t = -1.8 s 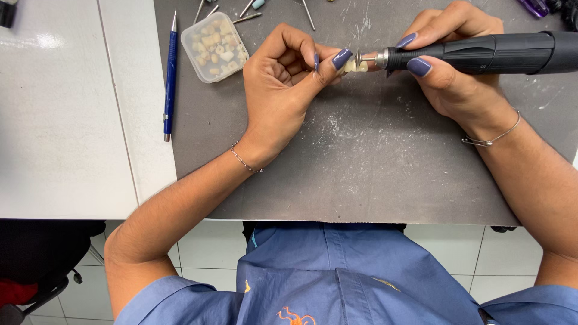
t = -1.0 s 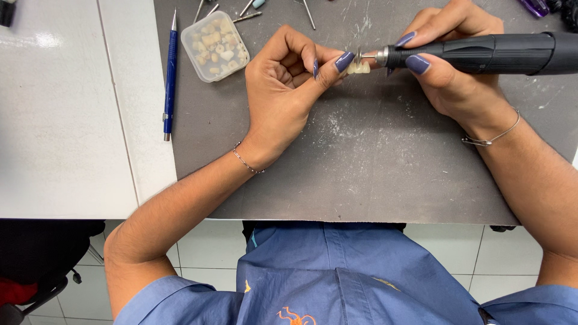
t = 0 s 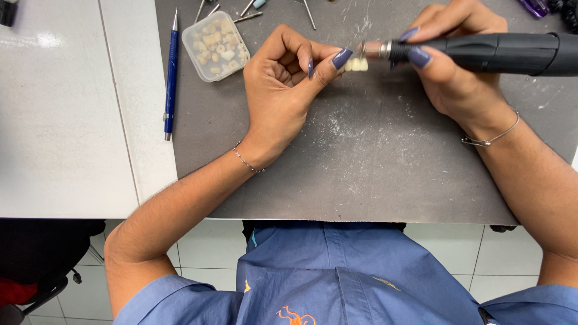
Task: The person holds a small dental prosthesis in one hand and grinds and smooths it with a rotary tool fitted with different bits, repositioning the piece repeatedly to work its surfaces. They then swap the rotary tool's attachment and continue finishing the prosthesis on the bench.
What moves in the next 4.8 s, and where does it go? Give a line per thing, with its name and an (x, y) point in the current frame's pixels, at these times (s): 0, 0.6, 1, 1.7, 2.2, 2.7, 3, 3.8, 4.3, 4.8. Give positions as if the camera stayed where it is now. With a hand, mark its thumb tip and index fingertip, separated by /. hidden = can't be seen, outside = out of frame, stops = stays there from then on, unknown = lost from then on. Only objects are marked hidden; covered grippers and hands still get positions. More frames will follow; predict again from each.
ivory dental bridge: (356, 65) (358, 88) (360, 92) (363, 70) (373, 60) (367, 65) (366, 62) (362, 71) (371, 89) (364, 74)
black rotary handpiece: (483, 53) (490, 65) (443, 95) (447, 85) (474, 66) (463, 72) (465, 69) (454, 85) (454, 76) (477, 54)
left hand: (334, 60)/(308, 67) (343, 72)/(326, 16) (346, 80)/(331, 31) (352, 85)/(340, 27) (353, 87)/(341, 33) (342, 72)/(339, 44) (346, 80)/(342, 53) (341, 70)/(351, 59) (341, 66)/(353, 54) (366, 127)/(402, 104)
right hand: (407, 46)/(408, 30) (418, 49)/(423, 7) (368, 112)/(386, 79) (373, 79)/(392, 53) (390, 69)/(426, 36) (383, 76)/(412, 40) (386, 72)/(416, 37) (380, 75)/(395, 59) (379, 66)/(398, 46) (414, 23)/(425, 7)

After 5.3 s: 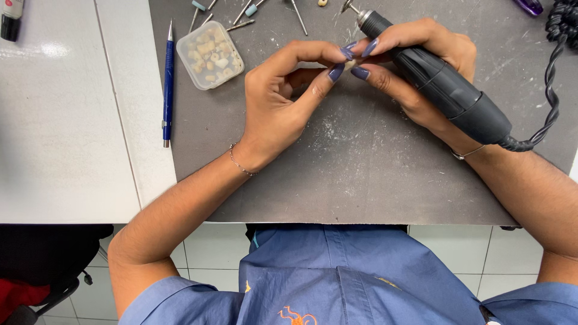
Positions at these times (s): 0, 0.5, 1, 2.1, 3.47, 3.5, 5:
ivory dental bridge: (350, 63) (344, 82) (348, 92) (366, 77) (358, 74) (358, 74) (352, 73)
black rotary handpiece: (435, 79) (424, 107) (425, 104) (434, 102) (467, 123) (466, 121) (470, 104)
left hand: (333, 73)/(337, 61) (336, 81)/(327, 56) (344, 85)/(319, 21) (341, 85)/(343, 55) (344, 90)/(336, 53) (345, 89)/(335, 53) (335, 77)/(325, 57)
right hand: (364, 69)/(379, 53) (361, 99)/(373, 86) (358, 102)/(377, 85) (368, 89)/(394, 75) (397, 108)/(421, 77) (398, 110)/(423, 75) (400, 94)/(413, 67)

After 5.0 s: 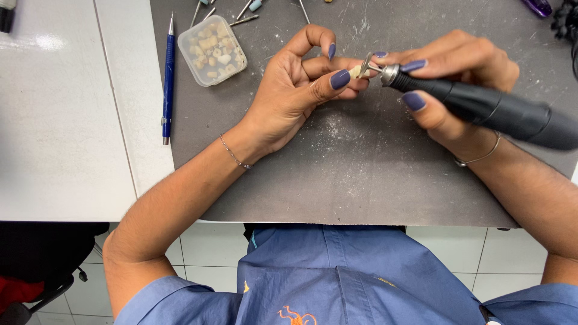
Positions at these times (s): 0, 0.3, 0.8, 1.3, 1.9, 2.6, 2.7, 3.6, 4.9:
ivory dental bridge: (357, 72) (357, 77) (357, 79) (357, 81) (358, 82) (357, 80) (356, 80) (359, 86) (358, 68)
black rotary handpiece: (479, 106) (480, 81) stops
left hand: (339, 76)/(329, 55) (337, 72)/(331, 54) (336, 71)/(327, 56) (338, 73)/(321, 60) (339, 75)/(323, 61) (339, 76)/(320, 61) (338, 75)/(320, 61) (342, 82)/(322, 64) (337, 75)/(312, 63)
right hand: (406, 94)/(420, 66) (412, 74)/(415, 51) (411, 73)/(413, 49) (413, 76)/(417, 53) (413, 80)/(416, 60) (415, 78)/(419, 57) (412, 80)/(418, 58) (409, 79)/(414, 56) (415, 73)/(420, 52)

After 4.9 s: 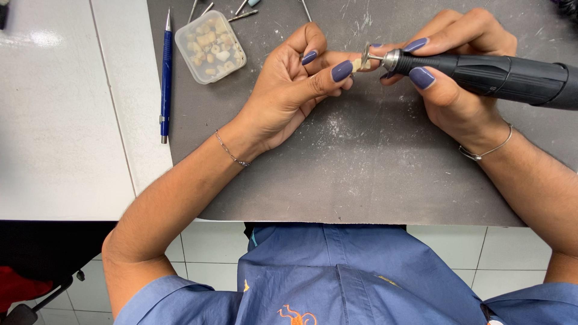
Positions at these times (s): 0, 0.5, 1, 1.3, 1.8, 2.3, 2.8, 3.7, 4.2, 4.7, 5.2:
left hand: (338, 72)/(312, 60) (340, 76)/(313, 61) (339, 76)/(312, 61) (339, 77)/(311, 60) (341, 77)/(310, 61) (340, 76)/(311, 61) (341, 78)/(309, 62) (340, 82)/(310, 64) (341, 82)/(310, 65) (342, 82)/(309, 65) (351, 91)/(318, 70)
right hand: (419, 70)/(424, 48) (415, 74)/(422, 50) (414, 74)/(419, 53) (415, 74)/(422, 52) (414, 76)/(420, 53) (419, 72)/(424, 51) (418, 75)/(423, 53) (421, 70)/(426, 51) (420, 74)/(425, 53) (417, 73)/(420, 54) (434, 75)/(435, 55)

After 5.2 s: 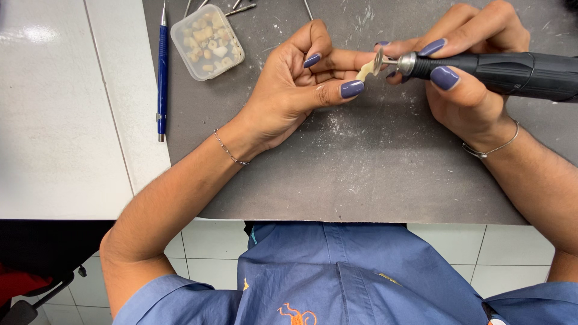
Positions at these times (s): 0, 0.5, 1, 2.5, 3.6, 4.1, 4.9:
ivory dental bridge: (366, 71) (366, 70) (366, 76) (362, 61) (358, 66) (356, 72) (353, 62)
left hand: (351, 88)/(318, 66) (352, 85)/(313, 68) (343, 75)/(318, 66) (340, 76)/(323, 61) (340, 78)/(357, 33) (339, 85)/(355, 41) (333, 70)/(355, 35)
right hand: (437, 71)/(438, 51) (440, 68)/(442, 47) (432, 79)/(429, 54) (436, 64)/(439, 28) (445, 63)/(445, 36) (440, 74)/(442, 41) (443, 74)/(454, 32)

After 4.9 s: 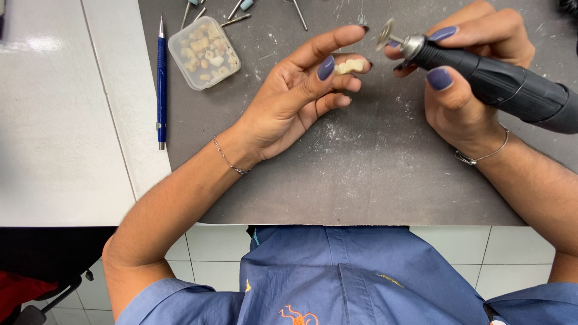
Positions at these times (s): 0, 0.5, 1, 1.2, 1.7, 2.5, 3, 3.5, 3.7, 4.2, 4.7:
ivory dental bridge: (349, 67) (342, 70) (352, 94) (358, 115) (363, 134) (363, 140) (363, 136) stops
black rotary handpiece: (495, 81) (497, 74) (489, 72) (490, 66) (482, 75) (476, 79) (475, 79) (474, 78) (473, 77) (475, 75) (476, 71)
left hand: (329, 76)/(350, 40) (319, 65)/(337, 70) (349, 117)/(320, 79) (356, 139)/(322, 99) (364, 154)/(327, 129) (363, 162)/(320, 134) (364, 159)/(318, 132) (363, 157)/(319, 131) (363, 157)/(320, 129) (363, 154)/(319, 127) (362, 152)/(317, 125)
right hand: (437, 78)/(447, 36) (441, 62)/(452, 28) (436, 90)/(426, 68) (456, 88)/(427, 85) (434, 111)/(414, 111) (428, 121)/(410, 121) (427, 121)/(408, 122) (426, 120)/(406, 120) (429, 118)/(409, 119) (431, 115)/(408, 114) (431, 111)/(408, 113)

